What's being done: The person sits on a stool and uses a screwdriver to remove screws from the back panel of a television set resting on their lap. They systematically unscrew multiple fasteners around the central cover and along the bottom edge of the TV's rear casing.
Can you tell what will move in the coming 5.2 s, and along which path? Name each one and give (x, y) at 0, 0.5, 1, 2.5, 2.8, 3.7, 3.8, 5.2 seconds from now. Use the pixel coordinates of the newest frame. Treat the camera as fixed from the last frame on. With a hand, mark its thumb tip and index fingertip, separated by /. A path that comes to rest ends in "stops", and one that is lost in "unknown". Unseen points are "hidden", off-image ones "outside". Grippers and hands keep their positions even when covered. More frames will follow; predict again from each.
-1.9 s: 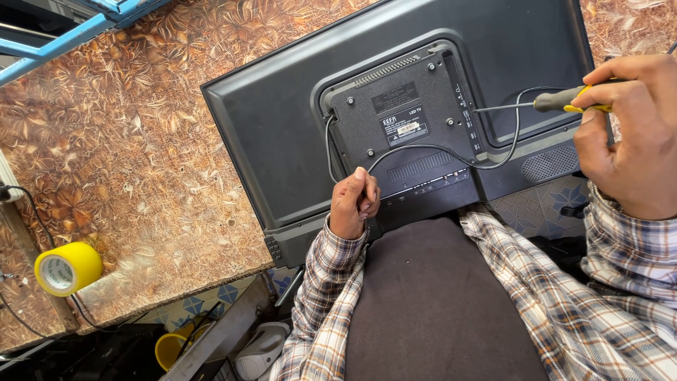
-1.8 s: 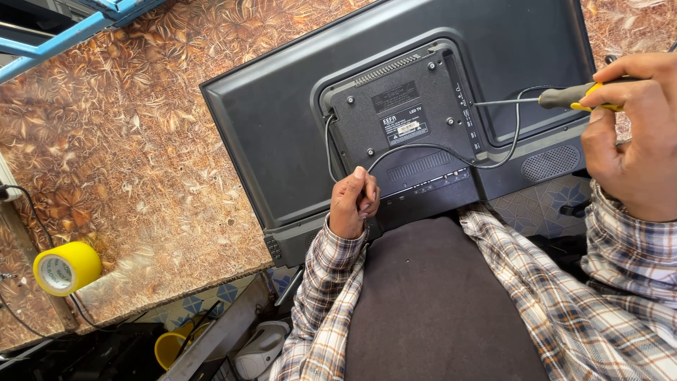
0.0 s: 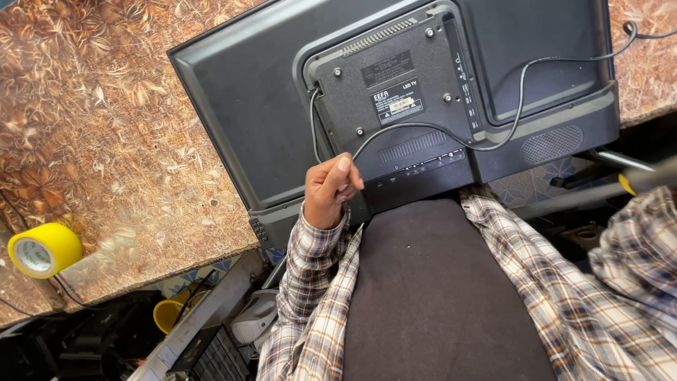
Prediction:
grey and yellow screwdriver: (603, 192) (521, 222) (535, 200) (518, 219) (459, 240) (446, 224) (438, 227) (406, 239)
left hand: (345, 160)/(362, 187) (348, 224)/(327, 198) (350, 226)/(330, 193) (395, 185)/(409, 171) (390, 188)/(402, 173) stops
right hand: (637, 158)/(623, 142) (490, 197)/(501, 214) (512, 175)/(520, 180) (584, 243)/(567, 230) (521, 276)/(523, 243) (498, 238)/(498, 213) (481, 255)/(470, 227) (453, 253)/(408, 261)

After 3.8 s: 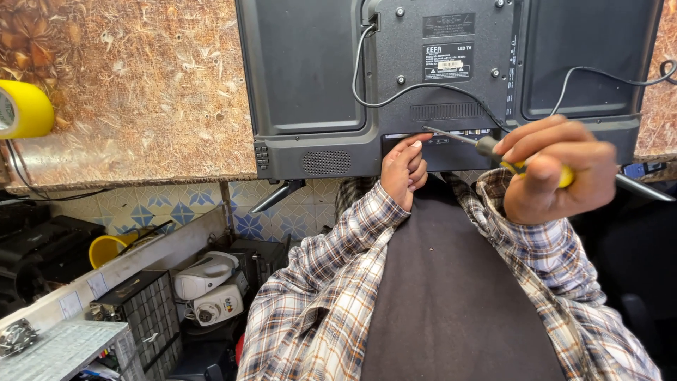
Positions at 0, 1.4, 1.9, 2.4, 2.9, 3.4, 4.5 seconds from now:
grey and yellow screwdriver: (494, 147) (459, 149) (479, 138) (479, 144) (490, 146) (497, 145) (517, 160)
left hand: (419, 143)/(431, 137) (415, 142)/(428, 135) (416, 142)/(429, 136) (416, 141)/(430, 136) (417, 144)/(431, 138) (416, 143)/(430, 138) (409, 133)/(437, 153)
right hand: (545, 167)/(521, 160) (503, 176)/(459, 168) (489, 152)/(502, 124) (515, 178)/(474, 159) (478, 179)/(493, 112) (529, 166)/(483, 144) (553, 174)/(574, 169)

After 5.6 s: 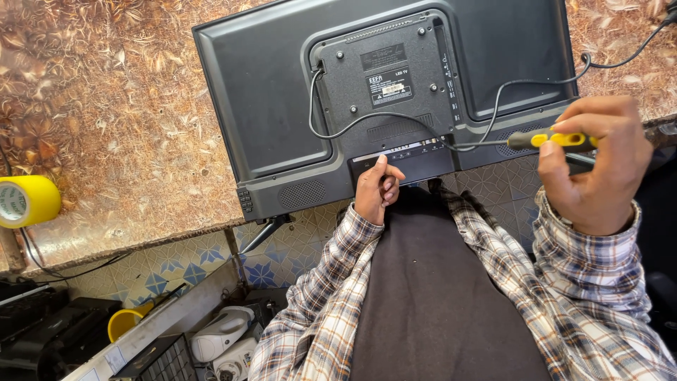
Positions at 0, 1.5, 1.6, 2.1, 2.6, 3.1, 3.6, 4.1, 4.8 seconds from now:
grey and yellow screwdriver: (524, 141) (513, 129) (515, 121) (513, 122) (507, 129) (501, 132) (513, 137) (514, 127) (520, 123)
left hand: (383, 156)/(402, 177) (384, 160)/(399, 151) stops
right hand: (552, 135)/(570, 127) (544, 155)/(524, 130) (562, 142)/(532, 118) (519, 138)/(539, 105) (543, 135)/(522, 123) (499, 165)/(512, 118) (551, 141)/(532, 118) (529, 149)/(552, 96) (533, 134)/(561, 89)

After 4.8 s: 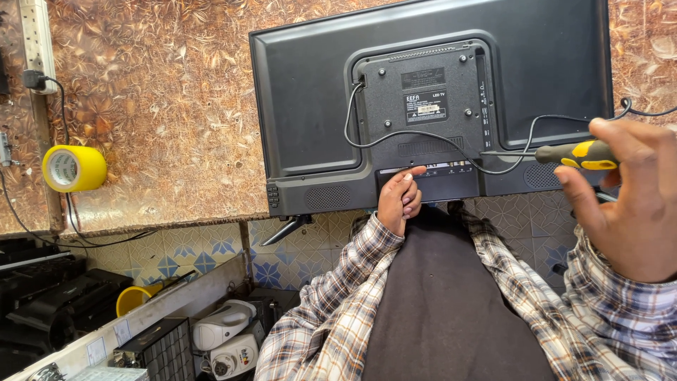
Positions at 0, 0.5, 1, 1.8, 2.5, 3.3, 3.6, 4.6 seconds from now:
grey and yellow screwdriver: (551, 155) (551, 157) (576, 171) (414, 174) (297, 177) (303, 178) (294, 178) (289, 183)
left hand: (411, 175)/(425, 170) (410, 176)/(424, 169) (409, 175)/(425, 173) (398, 188)/(402, 208) (311, 205)/(326, 206) (289, 186)/(293, 172) (303, 186)/(308, 178) (282, 184)/(293, 175)
right hand: (563, 166)/(596, 127) (582, 161)/(591, 136) (627, 184)/(640, 174) unknown

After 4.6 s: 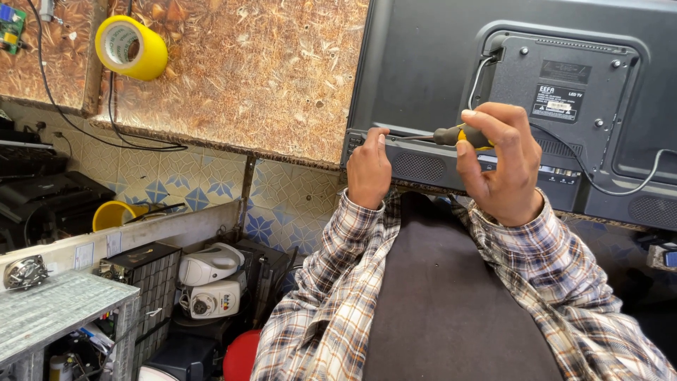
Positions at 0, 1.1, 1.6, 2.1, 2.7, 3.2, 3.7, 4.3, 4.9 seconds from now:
grey and yellow screwdriver: (445, 135) (432, 139) (424, 139) (400, 140) (401, 126) (409, 114) (415, 114) (415, 123) (419, 127)
left hand: (379, 138)/(388, 133) (380, 137)/(387, 130) (386, 140)/(391, 139) (399, 144)/(405, 131) (400, 138)/(409, 132) (407, 139)/(401, 134) (354, 111)/(358, 114) (331, 131)/(341, 141) (338, 135)/(346, 146)
right hand: (463, 142)/(466, 112) (445, 152)/(444, 126) (419, 150)/(457, 142) (412, 140)/(425, 141) (420, 144)/(378, 141) (407, 143)/(379, 114) (435, 107)/(430, 105) (430, 110)/(427, 113) (437, 114)/(435, 115)

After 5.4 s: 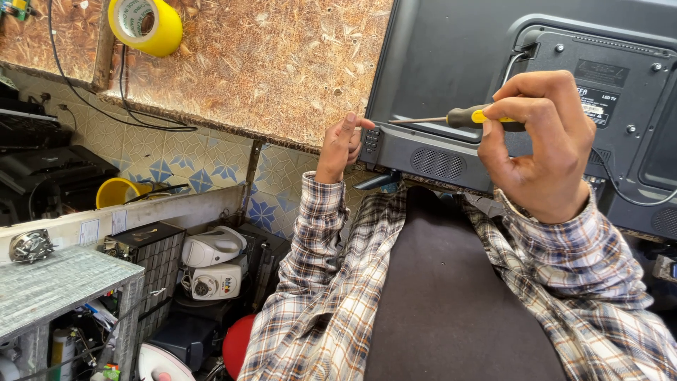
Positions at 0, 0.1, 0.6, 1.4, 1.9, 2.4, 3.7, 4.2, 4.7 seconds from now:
grey and yellow screwdriver: (458, 117) (445, 116) (394, 108) (377, 108) (368, 115) (363, 113) (356, 105) (365, 105) (357, 115)
left hand: (352, 115)/(373, 127) (348, 110)/(376, 124) (332, 111)/(339, 132) (338, 119)/(353, 112) (352, 119)/(362, 112) (355, 119)/(364, 114) (377, 113)/(377, 104) (341, 107)/(355, 105) (330, 116)/(337, 144)
right hand: (494, 109)/(493, 110) (479, 109)/(481, 110) (415, 95)/(413, 98) (391, 94)/(387, 95) (374, 105)/(370, 105) (386, 132)/(350, 127) (379, 107)/(343, 92) (387, 100)/(365, 89) (389, 106)/(380, 100)

